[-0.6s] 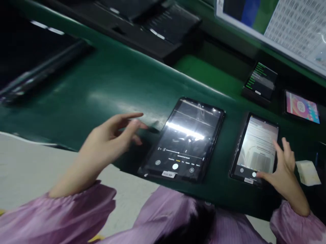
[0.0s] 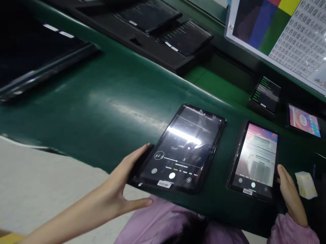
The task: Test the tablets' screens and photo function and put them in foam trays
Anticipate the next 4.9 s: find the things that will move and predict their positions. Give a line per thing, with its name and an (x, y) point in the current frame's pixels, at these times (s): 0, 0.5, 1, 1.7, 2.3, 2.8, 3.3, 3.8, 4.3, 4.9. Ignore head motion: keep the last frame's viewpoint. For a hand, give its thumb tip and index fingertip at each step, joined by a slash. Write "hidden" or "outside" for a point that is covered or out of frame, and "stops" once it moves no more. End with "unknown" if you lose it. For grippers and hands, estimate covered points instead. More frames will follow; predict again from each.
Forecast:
black tablet: (255, 161) hidden hidden (321, 134) (321, 134) (321, 134) (321, 134) hidden hidden hidden
black tablet: (181, 149) (191, 136) (218, 109) (235, 80) (241, 83) (239, 86) stops
black tablet: (266, 95) (266, 95) (266, 95) (266, 95) (290, 105) (284, 130) (222, 165) (231, 163) (234, 161) (237, 157)
left hand: (156, 186)/(147, 144) (169, 159)/(158, 129) (203, 129)/(204, 126) (226, 93)/(227, 79) (226, 100)/(232, 100) (228, 115)/(234, 115) (230, 112)/(234, 108) (236, 125)/(236, 115) (232, 122)/(234, 115) (228, 119)/(234, 116)

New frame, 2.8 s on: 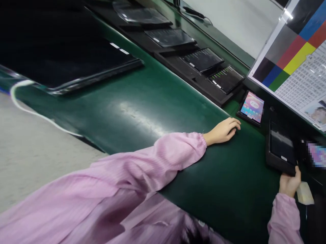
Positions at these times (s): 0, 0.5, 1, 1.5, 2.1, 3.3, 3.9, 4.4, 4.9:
black tablet: (282, 146) (235, 167) (239, 168) (238, 170) (241, 167) (241, 167) (247, 164) (287, 112) (318, 119)
left hand: (235, 129)/(239, 130) (236, 127)/(239, 124) (239, 139)/(240, 131) (237, 136)/(238, 130) (234, 133)/(238, 131) (239, 137)/(242, 132) (236, 146)/(244, 133) (242, 171)/(232, 107) (256, 183)/(255, 117)
right hand: (296, 163)/(294, 158) (269, 166)/(268, 159) unknown

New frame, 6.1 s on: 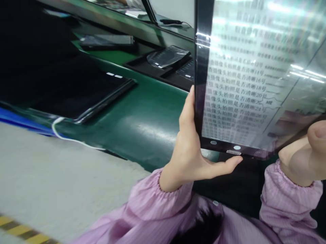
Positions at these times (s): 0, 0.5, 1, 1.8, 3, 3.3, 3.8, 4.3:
black tablet: (260, 71) (249, 84) (243, 114) (230, 157) (232, 155) (233, 156) (230, 159) (231, 162)
small white pad: hidden hidden hidden (318, 160) (261, 168) (269, 167) (287, 165) (306, 163)
left hand: (246, 167)/(200, 91) (244, 179)/(199, 83) (198, 118)/(221, 113) (212, 148)/(217, 148) (221, 187)/(218, 144) (218, 192)/(218, 145) (213, 173)/(212, 148) (215, 192)/(212, 152)

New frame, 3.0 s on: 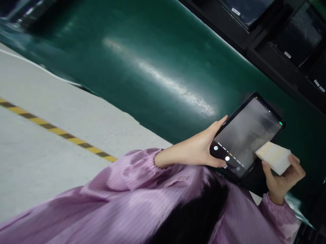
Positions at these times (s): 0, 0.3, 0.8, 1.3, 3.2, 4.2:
black tablet: (247, 136) (246, 136) (243, 139) (243, 141) outside outside
small white pad: (274, 157) (283, 158) (304, 163) outside outside hidden
black foam tray: (303, 71) (303, 71) (303, 71) hidden (228, 145) (231, 142)
tablet in plastic film: (319, 73) (319, 73) (319, 73) hidden (278, 133) (275, 133)
tablet in plastic film: (298, 34) (298, 34) (298, 34) hidden (220, 91) (228, 96)
left hand: (227, 165)/(230, 115) (222, 167)/(229, 116) (220, 148)/(221, 117) (217, 161)/(222, 124) (178, 85)/(191, 58) (257, 81)/(264, 67)
right hand: (261, 162)/(289, 158) (271, 159)/(303, 157) (309, 127)/outside unknown

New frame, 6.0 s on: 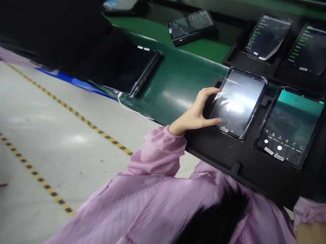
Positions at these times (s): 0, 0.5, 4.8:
black foam tray: (283, 58) (283, 58) (289, 132)
tablet in plastic film: (309, 49) (309, 49) outside
tablet in plastic film: (268, 37) (268, 37) (265, 89)
left hand: (221, 121)/(220, 91) (227, 136)/(229, 96) unknown

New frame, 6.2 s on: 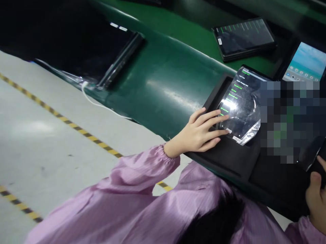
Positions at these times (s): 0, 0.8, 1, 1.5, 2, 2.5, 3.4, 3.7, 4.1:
left hand: (219, 137)/(229, 132) (216, 133)/(225, 125) (215, 132)/(225, 125) (220, 136)/(229, 131) (220, 137)/(231, 129) (218, 138)/(227, 129) (251, 89)/(258, 76) (274, 88)/(280, 77) (277, 92)/(284, 75)
right hand: (314, 173)/(319, 155) (290, 169)/(292, 160) (288, 169)/(289, 159) (297, 170)/(300, 160) (299, 168)/(300, 158) (293, 170)/(296, 158) (323, 121)/outside (321, 122)/outside (325, 122)/outside

